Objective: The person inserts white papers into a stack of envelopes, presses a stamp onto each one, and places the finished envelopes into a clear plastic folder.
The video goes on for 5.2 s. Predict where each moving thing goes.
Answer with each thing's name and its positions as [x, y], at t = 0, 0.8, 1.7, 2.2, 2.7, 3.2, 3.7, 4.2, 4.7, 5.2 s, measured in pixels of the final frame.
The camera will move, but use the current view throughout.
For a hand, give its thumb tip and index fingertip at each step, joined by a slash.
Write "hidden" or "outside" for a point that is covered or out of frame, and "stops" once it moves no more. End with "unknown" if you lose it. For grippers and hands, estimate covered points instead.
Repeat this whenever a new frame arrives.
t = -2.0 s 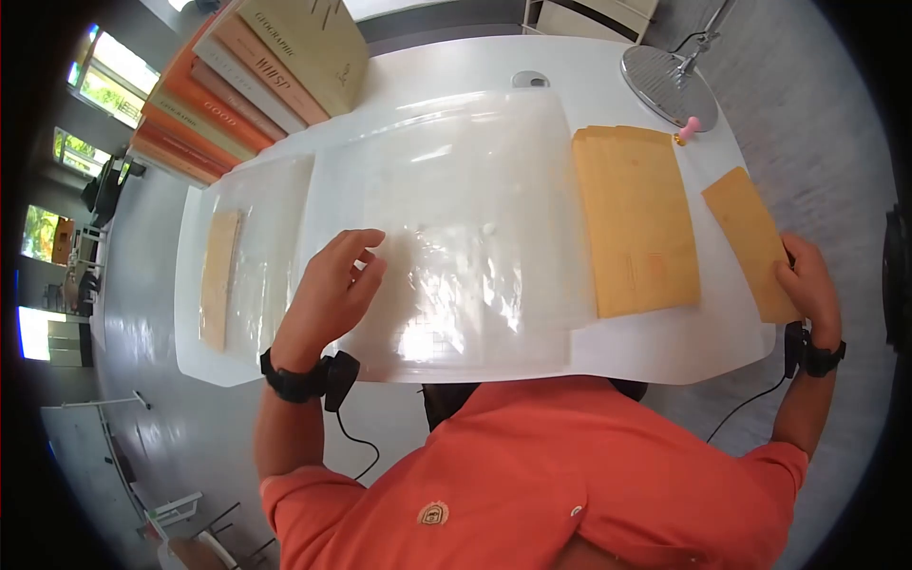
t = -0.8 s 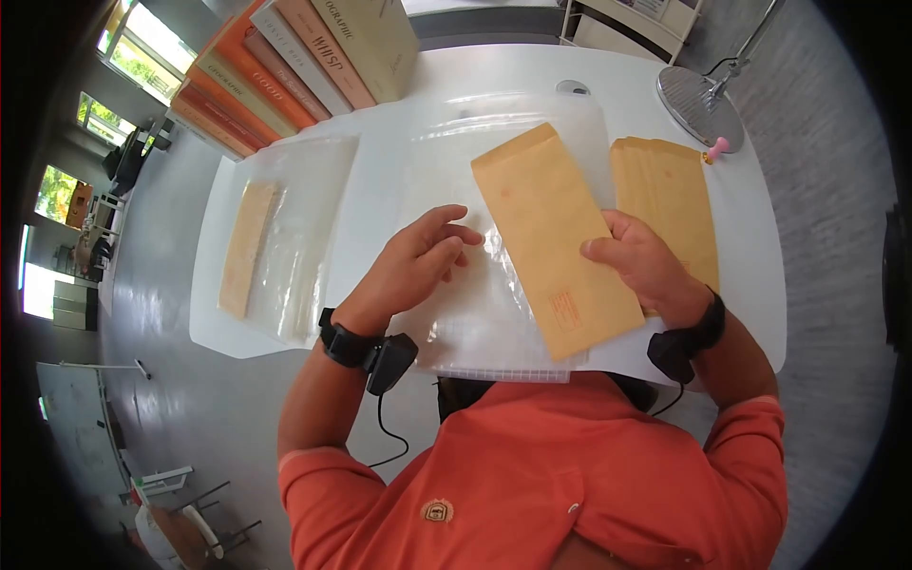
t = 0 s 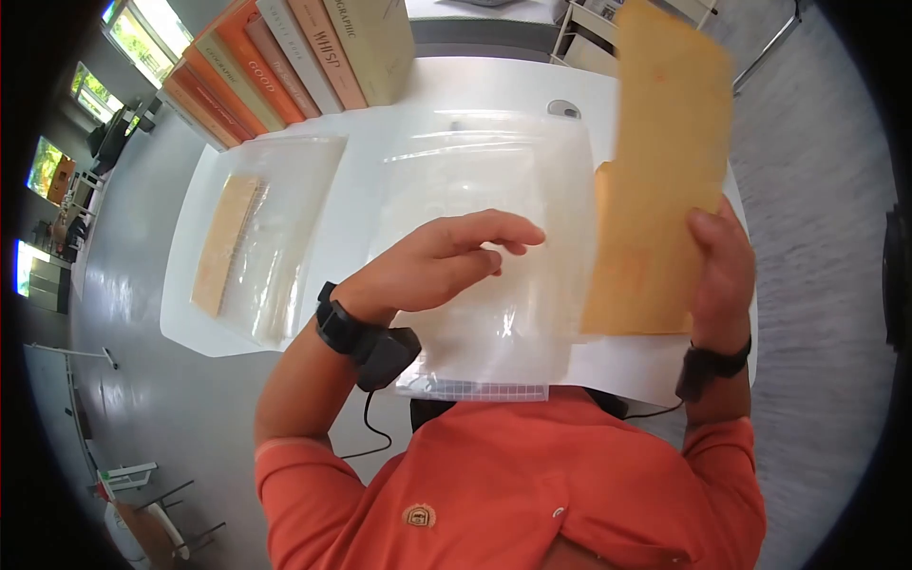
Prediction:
tan paper envelopes: [661, 178] [581, 234] [501, 271] [445, 241] [450, 252] [406, 246] [409, 229] [361, 259] [223, 236] [228, 237]
clear plastic folder with grid print: [484, 256] [473, 253] [473, 267] [478, 211] [495, 214] [460, 195] [457, 170] [407, 229] [268, 237] [292, 217]
left hand: [494, 260]/[535, 239] [473, 247]/[503, 246] [386, 204]/[377, 144] [366, 290]/[393, 261] [396, 276]/[421, 242] [377, 288]/[388, 242] [363, 261]/[375, 217] [306, 280]/[303, 240] [189, 228]/[195, 219] [392, 249]/[413, 220]
right hand: [684, 220]/[658, 176] [599, 249]/[579, 227] [534, 282]/[506, 270] [494, 313]/[468, 275] [513, 269]/[493, 250] [625, 199]/[604, 186] [605, 193]/[579, 194] [539, 263]/[529, 252] [658, 282]/[657, 263] [673, 264]/[693, 252]

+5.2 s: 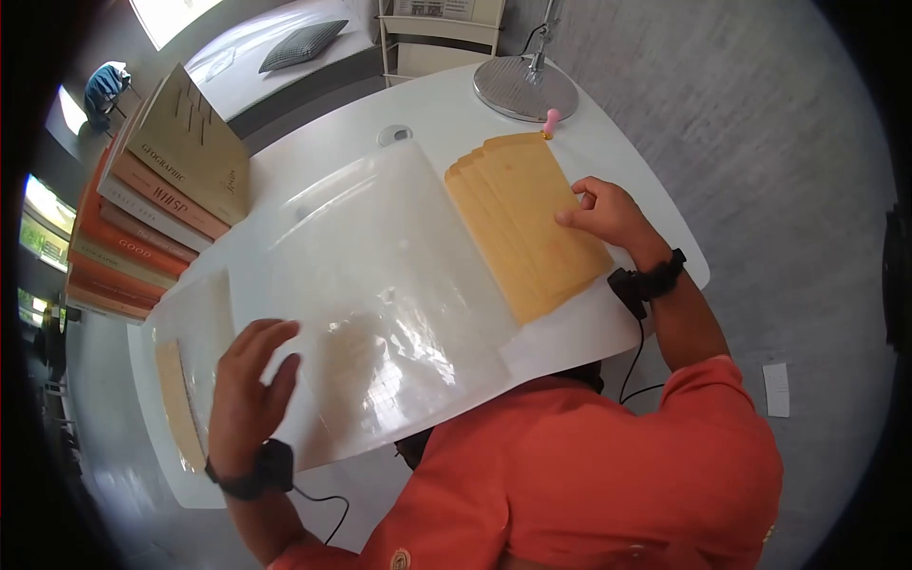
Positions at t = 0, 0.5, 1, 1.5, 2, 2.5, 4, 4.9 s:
tan paper envelopes: [539, 221] [548, 216] [569, 208] [623, 213] [531, 199] [442, 302] [430, 314] [362, 354]
clear plastic folder with grid print: [385, 292] [385, 292] [385, 292] [362, 309] [353, 320] [355, 326] [353, 316] [396, 302]
left hand: [289, 362]/[290, 330] [488, 253]/[500, 225] [489, 238]/[499, 198] [399, 334]/[406, 296] [315, 342]/[312, 312] [338, 339]/[349, 301] [365, 285]/[368, 247] [333, 379]/[335, 345]
right hand: [561, 219]/[578, 195] [572, 212]/[574, 202] [578, 204]/[567, 193] [674, 211]/[667, 200] [615, 217]/[598, 198] [498, 280]/[480, 267] [431, 302]/[414, 299] [430, 338]/[412, 333]

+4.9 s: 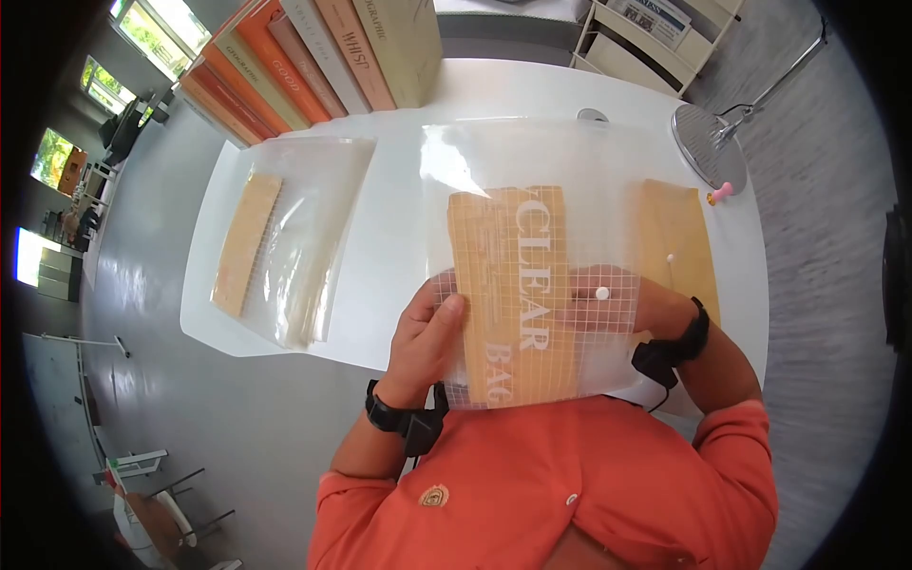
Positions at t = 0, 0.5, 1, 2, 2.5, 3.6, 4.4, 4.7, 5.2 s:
tan paper envelopes: [513, 296] [486, 301] [384, 280] [299, 254] [247, 224] [243, 229] [241, 242] stops
clear plastic folder with grid print: [534, 264] [522, 267] [478, 195] [350, 220] [302, 230] [297, 229] stops
tan paper envelopes: [677, 249] [677, 249] [677, 249] [677, 249] [677, 249] [677, 249] [660, 269] [658, 268] [687, 263]
left hand: [453, 301]/[470, 271] [449, 305]/[461, 271] [351, 312]/[348, 256] [245, 259]/[241, 221] [219, 215]/[225, 204] [242, 224]/[252, 204] [623, 269]/[636, 272] [634, 269]/[641, 274] [645, 268]/[659, 256]
right hand: [559, 313]/[540, 299] [534, 311]/[512, 293] [836, 218]/[828, 186] [557, 312]/[549, 300] [602, 326]/[599, 313] [694, 284]/[693, 275] [693, 267]/[694, 257] [692, 265]/[693, 256] [715, 259]/[709, 242]

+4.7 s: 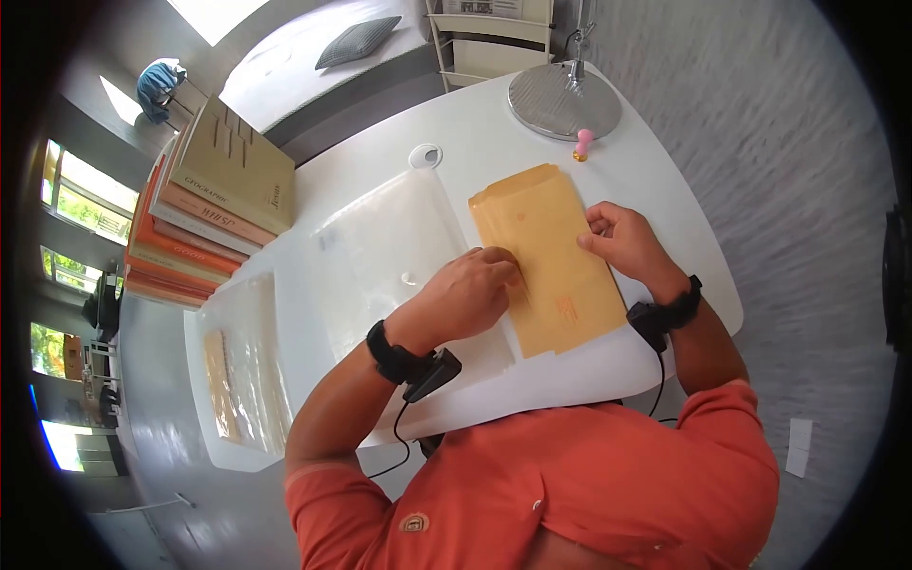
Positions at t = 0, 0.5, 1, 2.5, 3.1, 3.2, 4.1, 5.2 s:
tan paper envelopes: [553, 258] [568, 244] [593, 273] [452, 276] [485, 230] [462, 274] [479, 238] [349, 344]
clear plastic folder with grid print: [399, 278] [399, 278] [399, 278] [399, 278] [399, 278] [401, 307] [402, 321] [392, 292]
left hand: [496, 289]/[510, 287] [504, 284]/[518, 261] [513, 327]/[522, 307] [372, 307]/[363, 280] [406, 290]/[418, 252] [435, 292]/[453, 265] [370, 308]/[378, 309] [324, 369]/[338, 341]
right hand: [582, 240]/[584, 227] [590, 227]/[580, 210] [601, 283]/[586, 259] [463, 259]/[441, 254] [501, 231]/[466, 204] [491, 272]/[453, 246] [498, 231]/[480, 219] [395, 349]/[382, 330]

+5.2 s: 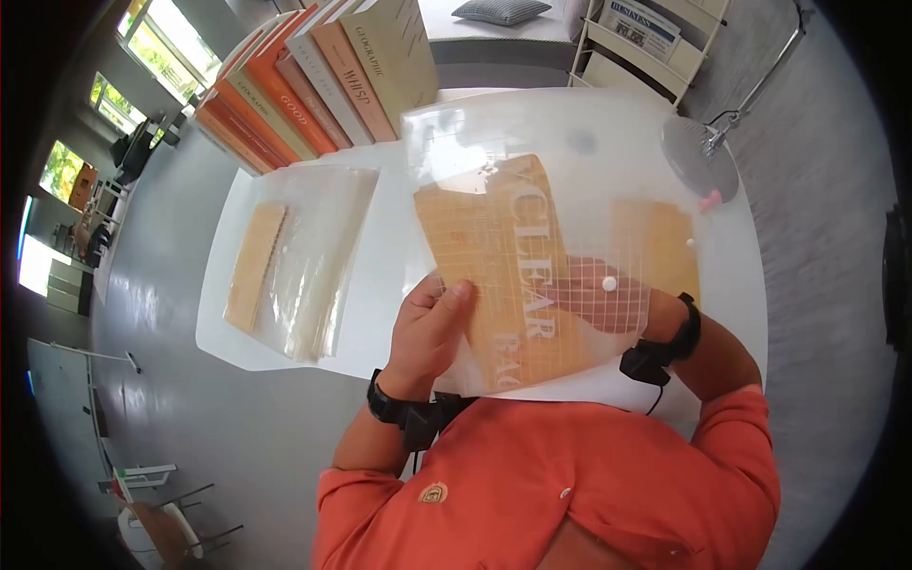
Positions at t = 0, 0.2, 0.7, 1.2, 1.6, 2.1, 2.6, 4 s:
tan paper envelopes: [502, 271] [504, 273] [443, 260] [465, 252] [452, 267] [237, 254] [281, 251] [281, 251]
clear plastic folder with grid print: [534, 242] [531, 241] [499, 216] [519, 208] [495, 235] [289, 244] [330, 245] [330, 245]
tan paper envelopes: [656, 256] [656, 256] [656, 256] [656, 256] [656, 256] [656, 256] [656, 256] [667, 278]
left hand: [453, 286]/[476, 264] [455, 283]/[477, 263] [407, 291]/[417, 257] [420, 279]/[434, 246] [421, 293]/[423, 252] [207, 249]/[210, 227] [356, 264]/[372, 241] [614, 311]/[624, 303]
right hand: [533, 295]/[514, 273] [564, 304]/[540, 281] [683, 245]/[663, 222] [611, 267]/[596, 262] [597, 271]/[589, 268] [664, 284]/[656, 278] [693, 287]/[706, 276] [695, 279]/[698, 258]

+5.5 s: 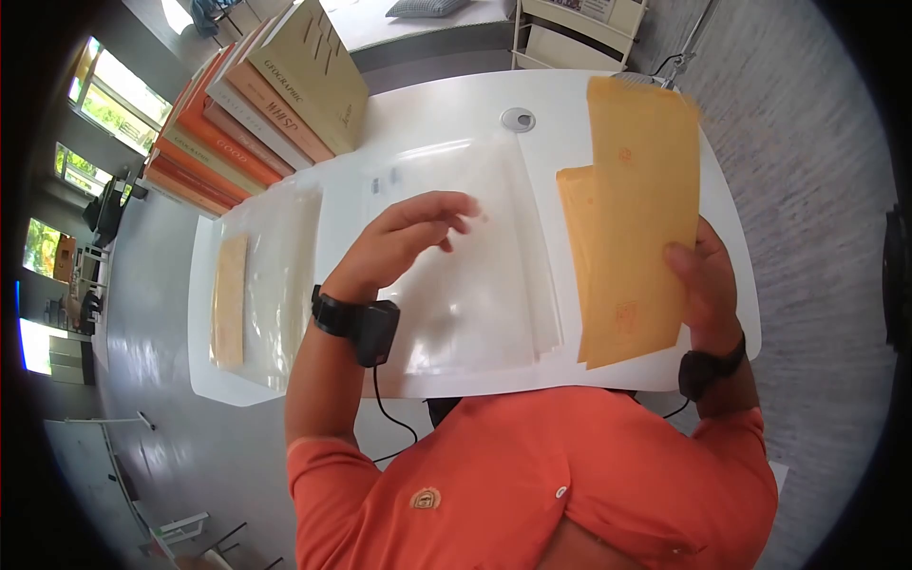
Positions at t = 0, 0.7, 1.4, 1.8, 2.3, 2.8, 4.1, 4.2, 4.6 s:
tan paper envelopes: [638, 221] [561, 231] [548, 211] [527, 269] [482, 266] [453, 283] [386, 301] [374, 312] [218, 309]
clear plastic folder with stripes: [456, 264] [465, 277] [465, 288] [463, 274] [449, 266] [481, 255] [421, 249] [415, 242] [258, 279]
left hand: [443, 231]/[466, 208] [454, 251]/[502, 239] [478, 244]/[497, 243] [419, 235]/[411, 180] [374, 303]/[390, 282] [398, 286]/[418, 261] [354, 322]/[352, 279] [346, 333]/[342, 292] [179, 303]/[180, 284]
right hand: [667, 249]/[647, 215] [585, 239]/[577, 223] [563, 218]/[555, 214] [549, 266]/[531, 268] [523, 281]/[503, 283] [494, 314]/[499, 314] [512, 278]/[509, 277] [506, 288]/[502, 285] [590, 274]/[585, 268]

